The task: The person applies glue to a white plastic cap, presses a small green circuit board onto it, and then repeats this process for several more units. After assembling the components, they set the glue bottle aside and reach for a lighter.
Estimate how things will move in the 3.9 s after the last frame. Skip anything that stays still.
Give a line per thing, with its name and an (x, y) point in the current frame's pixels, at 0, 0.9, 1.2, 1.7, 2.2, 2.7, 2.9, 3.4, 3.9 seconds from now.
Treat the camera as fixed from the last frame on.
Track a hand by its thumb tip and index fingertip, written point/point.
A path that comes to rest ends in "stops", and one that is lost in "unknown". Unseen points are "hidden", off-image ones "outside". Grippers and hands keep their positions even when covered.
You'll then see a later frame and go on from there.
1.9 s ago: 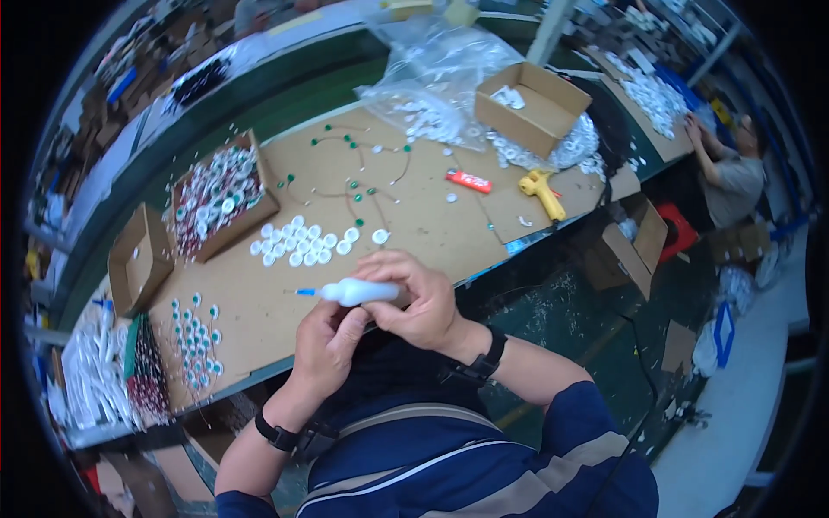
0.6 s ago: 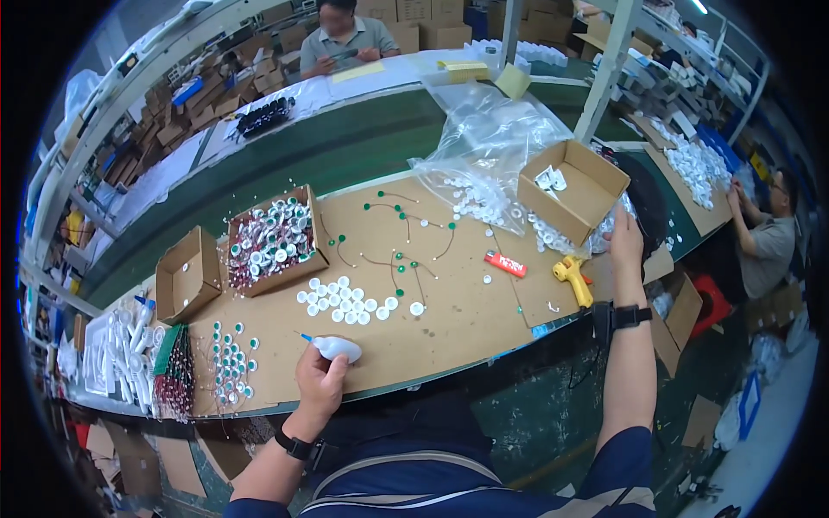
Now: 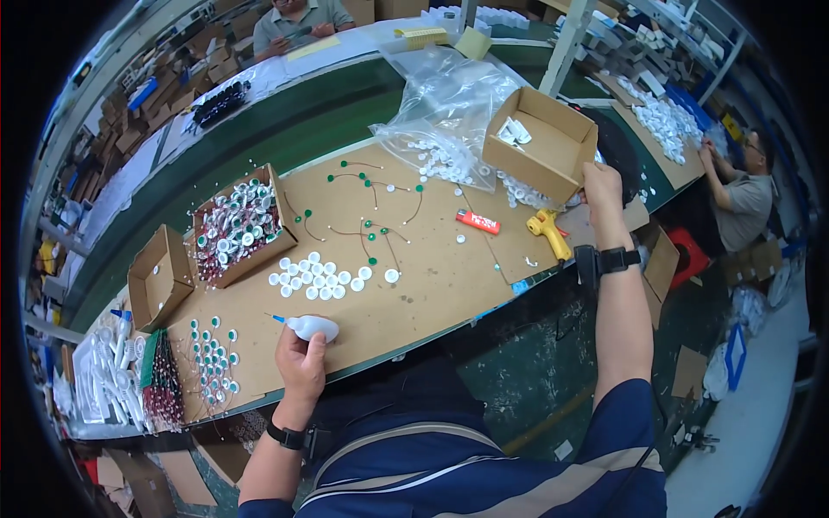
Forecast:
white glue bottle with blue nozzle: (312, 328) (312, 327) (313, 334) (313, 331) (314, 328) (312, 331) (314, 329) (320, 325) (331, 329)
open cardboard box with a few flat white parts: (540, 145) (507, 202) (507, 202) (507, 202) (508, 200) (494, 209) (499, 195) (536, 150) (521, 176)
left hand: (319, 332)/(316, 319) (315, 330)/(311, 320) (319, 337)/(315, 327) (319, 334)/(316, 323) (323, 333)/(319, 323) (316, 336)/(313, 322) (317, 334)/(315, 321) (326, 330)/(322, 318) (338, 337)/(331, 318)
right hand: (585, 164)/(576, 170) (584, 170)/(582, 169) (583, 169)/(587, 166) (585, 174)/(587, 170) (552, 209)/(556, 201) (549, 215)/(549, 210) (551, 207)/(548, 206) (576, 165)/(575, 171) (494, 228)/(494, 213)

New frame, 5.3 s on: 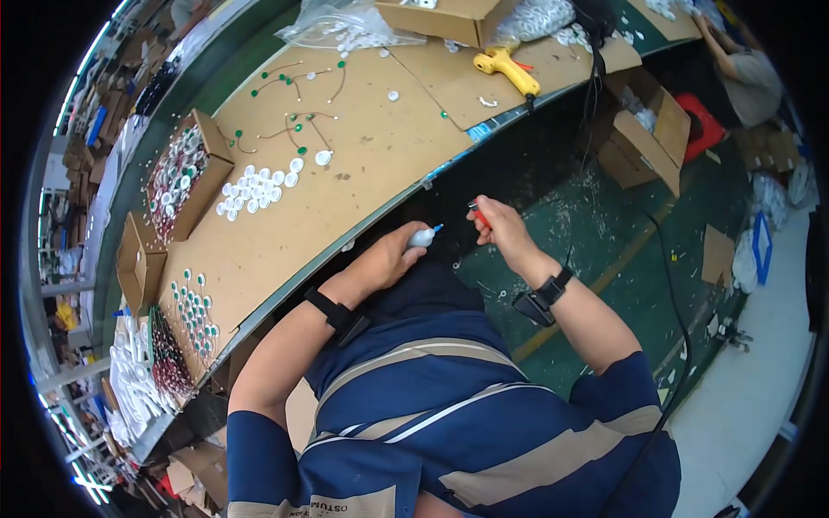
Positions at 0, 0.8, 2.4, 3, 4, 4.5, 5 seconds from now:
white glue bottle with blue nozzle: (421, 238) (414, 224) (399, 208) stops
red lighter: (479, 216) (445, 211) (415, 191) stops
left hand: (426, 255)/(427, 233) (418, 236)/(414, 213) (402, 216)/(396, 198) stops
right hand: (481, 196)/(468, 215) (448, 189)/(442, 215) (424, 167)/(419, 192) (424, 164)/(418, 188) stops

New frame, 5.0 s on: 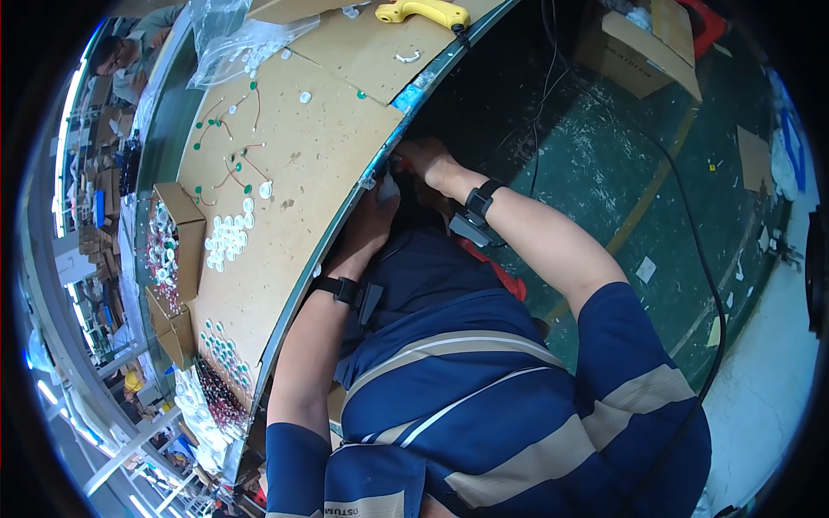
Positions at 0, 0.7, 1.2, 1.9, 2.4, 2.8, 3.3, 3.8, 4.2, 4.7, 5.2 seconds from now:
white glue bottle with blue nozzle: (387, 189) (388, 189) (388, 189) (386, 187) (384, 186) (377, 182) (382, 182) (407, 200) (402, 250) (303, 266) (277, 214)
red lighter: (400, 162) (401, 162) (400, 159) (409, 157) (411, 156) (410, 151) (414, 156) (440, 150) (318, 107) (298, 141) (298, 141)
right hand: (390, 142)/(393, 164) (389, 141)/(393, 163) (389, 142)/(390, 163) (402, 136)/(406, 166) (401, 129)/(401, 158) (404, 124)/(400, 154) (406, 128)/(402, 158) (442, 133)/(433, 152) (337, 106)/(325, 89) (303, 199)/(291, 180) (291, 223)/(279, 202)

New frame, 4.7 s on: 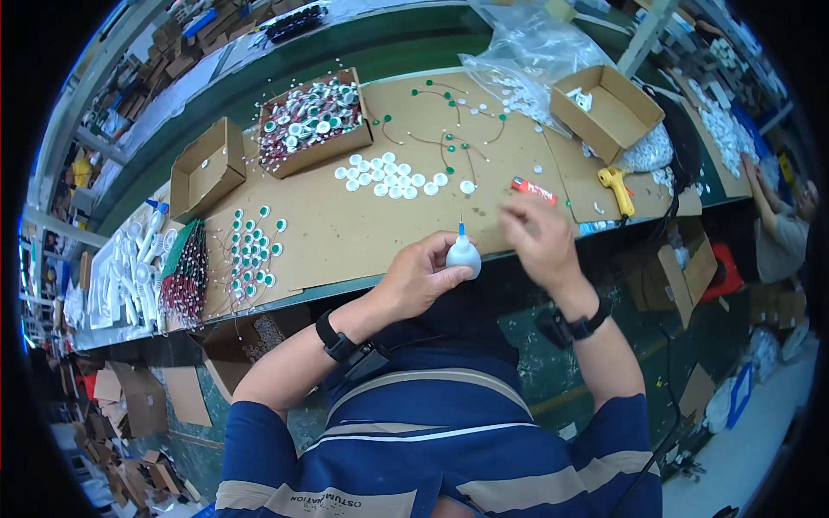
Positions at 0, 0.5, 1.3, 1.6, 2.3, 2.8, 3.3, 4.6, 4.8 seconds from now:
white glue bottle with blue nozzle: (462, 256) (479, 210) (514, 141) stops
small green circuit board with red wire: (464, 145) (464, 145) (464, 145) (464, 145) (410, 226) (378, 211) (375, 219) (432, 253) (432, 253)
round white plastic cap: (466, 186) (466, 186) (466, 186) (466, 186) (466, 186) (428, 217) (414, 230) stops
left hand: (468, 272)/(475, 241) (417, 250)/(427, 210) (385, 222)/(388, 193) (383, 223)/(388, 194) (408, 229)/(422, 224) (376, 219)/(384, 209) (371, 225)/(378, 214) (409, 241)/(415, 221) (413, 242)/(416, 223)
right hand: (504, 221)/(507, 204) (473, 224)/(477, 203) (507, 167)/(514, 165) (481, 163)/(490, 167) (434, 236)/(436, 235) (435, 220)/(437, 208) (424, 238)/(420, 221) (441, 257)/(435, 248) (441, 257)/(435, 248)

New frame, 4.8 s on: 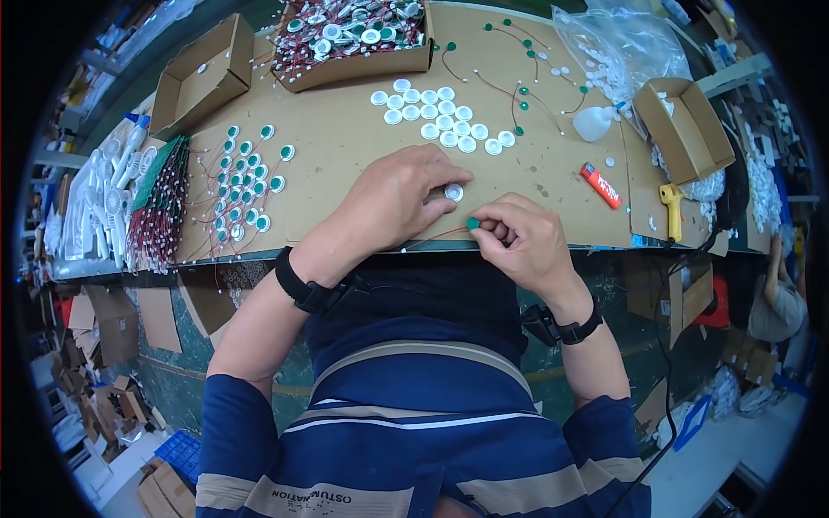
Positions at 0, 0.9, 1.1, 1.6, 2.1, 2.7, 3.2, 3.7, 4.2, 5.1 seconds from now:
white glue bottle with blue nozzle: (595, 122) (595, 122) (595, 122) (595, 122) (595, 122) (595, 122) (595, 122) (595, 122) (595, 122) (542, 176)
small green circuit board with red wire: (473, 223) (476, 219) (477, 218) (459, 193) (457, 193) (457, 195) (457, 199) (444, 197) (445, 197) (444, 190)
left hand: (451, 204)/(460, 182) (446, 207)/(448, 197) (445, 204)/(450, 195) (440, 203)/(445, 184) (446, 203)/(445, 191) (446, 203)/(446, 191) (444, 206)/(445, 196) (438, 214)/(441, 207) (438, 207)/(438, 200) (436, 199)/(436, 194)

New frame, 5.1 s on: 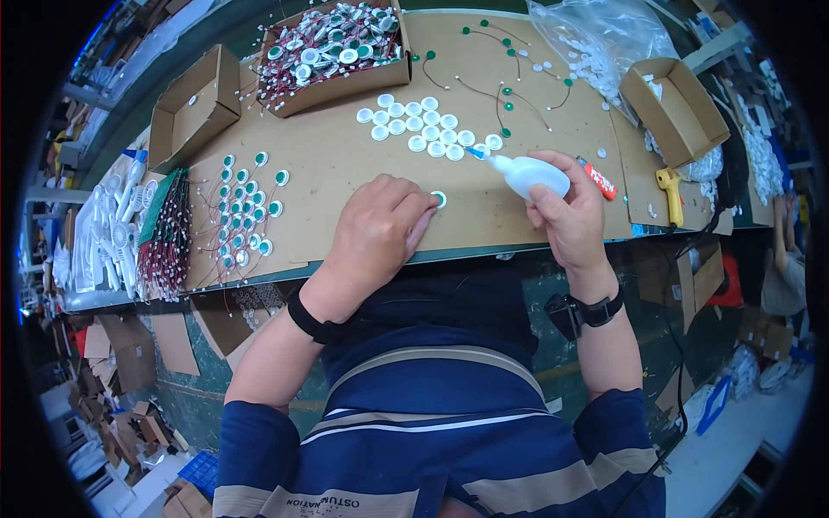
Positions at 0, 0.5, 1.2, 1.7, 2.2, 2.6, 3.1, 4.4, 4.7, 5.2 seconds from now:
white glue bottle with blue nozzle: (531, 176) (525, 184) (537, 177) (626, 81) (681, 12) outside (648, 4) (675, 24) (677, 17) outside
right hand: (532, 186)/(526, 157) (526, 184)/(519, 166) (542, 182)/(539, 164) (625, 102)/(618, 80) (685, 30)/(668, 3) (664, 1)/outside (665, 26)/(645, 4) (675, 27)/(667, 17) (678, 21)/(667, 14) outside

